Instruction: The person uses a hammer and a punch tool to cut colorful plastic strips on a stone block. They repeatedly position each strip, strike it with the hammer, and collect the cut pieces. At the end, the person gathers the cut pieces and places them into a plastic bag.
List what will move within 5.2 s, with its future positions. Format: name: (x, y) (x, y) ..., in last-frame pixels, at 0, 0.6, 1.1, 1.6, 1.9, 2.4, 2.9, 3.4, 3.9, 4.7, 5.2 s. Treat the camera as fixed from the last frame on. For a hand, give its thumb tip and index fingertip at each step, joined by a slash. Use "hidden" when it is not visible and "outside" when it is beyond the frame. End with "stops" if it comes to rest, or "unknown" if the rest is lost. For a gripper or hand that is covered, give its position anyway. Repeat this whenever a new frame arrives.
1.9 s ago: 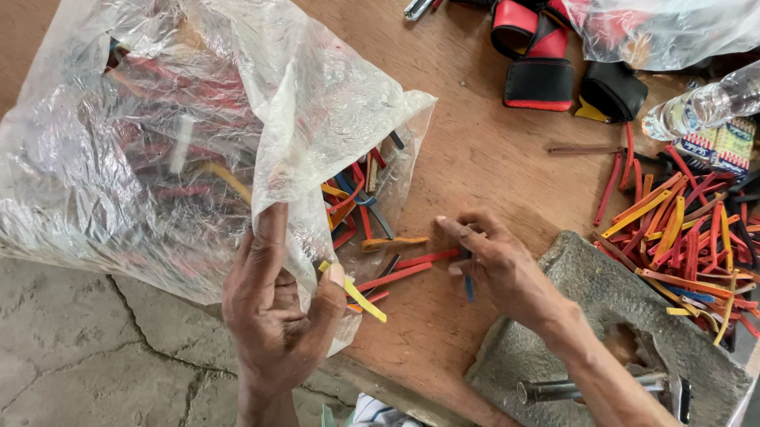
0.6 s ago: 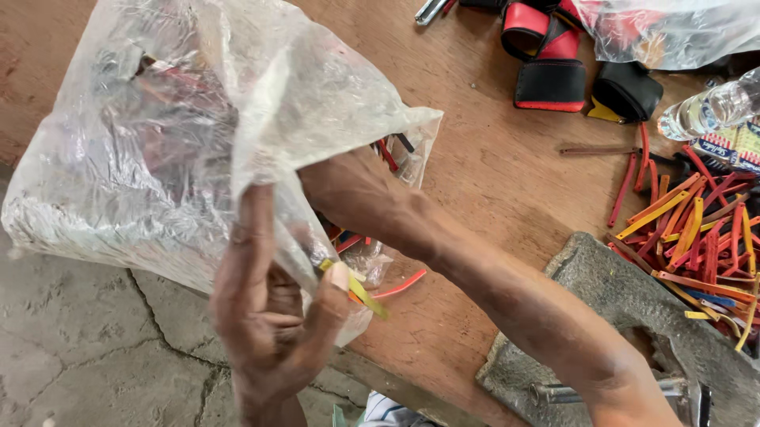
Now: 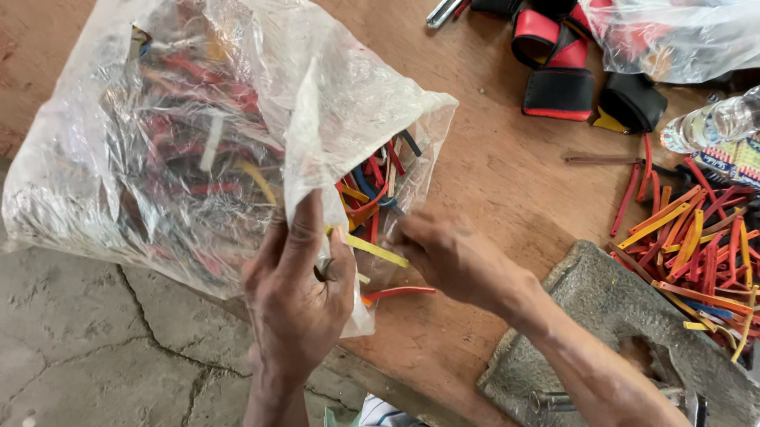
clear plastic bag of colorful strips: (214, 148) (190, 150) (200, 124) (206, 105) (204, 107) (211, 132) (223, 145) (243, 154) (243, 154) (357, 202) (483, 254)
yellow strip: (368, 247) (342, 250) (288, 173) (227, 176) (252, 145) (294, 179) (294, 179) (294, 179) (294, 179) (322, 236) hidden
white strip: hidden hidden hidden (334, 216) (334, 216) (334, 216) (426, 270) (438, 264) hidden hidden hidden
brown strip: hidden hidden hidden hidden (408, 261) (376, 239) (388, 273) (388, 273) (388, 273) hidden hidden
left hand: (337, 235)/(307, 178) (308, 232)/(248, 166) (212, 154)/(111, 123) (170, 133)/(10, 52) (209, 133)/(80, 45) (267, 181)/(198, 92) (359, 237)/(367, 179) (363, 326)/(314, 280) (371, 335)/(311, 304) (99, 352)/(58, 339) (256, 342)/(193, 289)
right hand: (399, 240)/(402, 239) (406, 249)/(417, 258) (441, 176)/(449, 181) (427, 171)/(419, 153) (458, 263)/(429, 251) (412, 272)/(402, 258) (463, 275)/(456, 262) (467, 260)/(470, 264) (452, 135)/(491, 105) (708, 178)/(673, 170) (750, 265)/(747, 248)

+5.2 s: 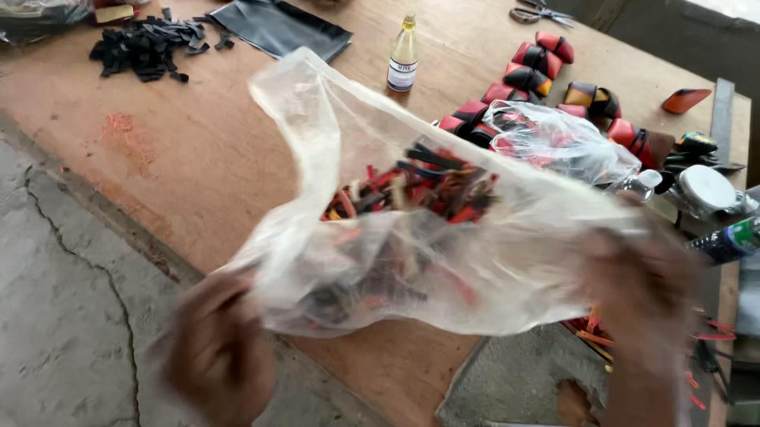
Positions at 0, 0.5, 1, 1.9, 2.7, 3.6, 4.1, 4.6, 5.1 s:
clear plastic bag of colorful strips: (410, 225) (375, 278) (377, 248) (439, 340) (297, 140) (308, 139) stops
gray stone block with a hole: (552, 385) (552, 385) (552, 385) (552, 385) (552, 385) (552, 385) (552, 385) (672, 381) (635, 413)
left hand: (278, 291)/(245, 254) (442, 379)/(461, 333) (435, 350)/(411, 292) (420, 420)/(425, 356) (376, 272)/(360, 230) (526, 289)/(527, 261) (556, 264)/(584, 242) (551, 264)/(573, 242) (589, 358)/(589, 291)
right hand: (586, 248)/(581, 237) (441, 315)/(478, 235) (448, 267)/(454, 240) (485, 322)/(503, 286) (384, 278)/(384, 261) (539, 324)/(542, 305) (611, 364)/(625, 346) (637, 373)/(658, 355) outside

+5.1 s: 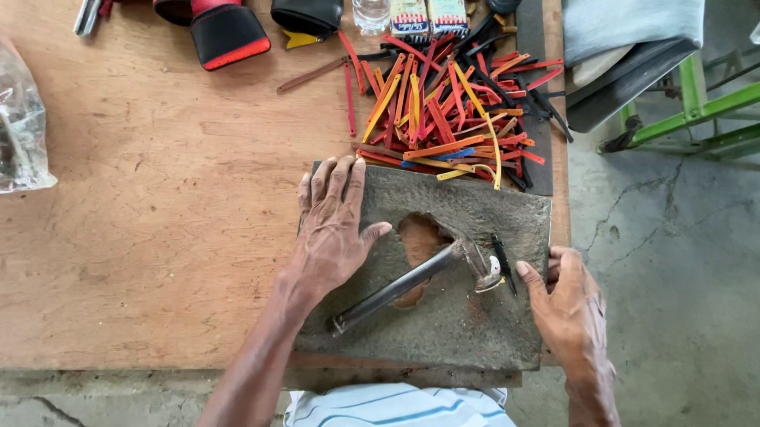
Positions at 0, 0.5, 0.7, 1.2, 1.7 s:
gray stone block with a hole: (424, 267) (415, 285) (410, 288) (377, 291) (276, 301)
metal claw hammer: (416, 278) (411, 291) (409, 294) (394, 283) (254, 313)
black punch tool: (503, 262) (494, 269) (492, 270) (460, 274) (352, 266)
left hand: (390, 224)/(357, 156) (379, 243)/(345, 178) (374, 247)/(338, 184) (375, 311)/(379, 287) (273, 328)/(248, 288)
right hand: (522, 265)/(548, 257) (525, 282)/(543, 285) (525, 286)/(539, 291) (499, 293)/(507, 289) (394, 286)/(400, 272)

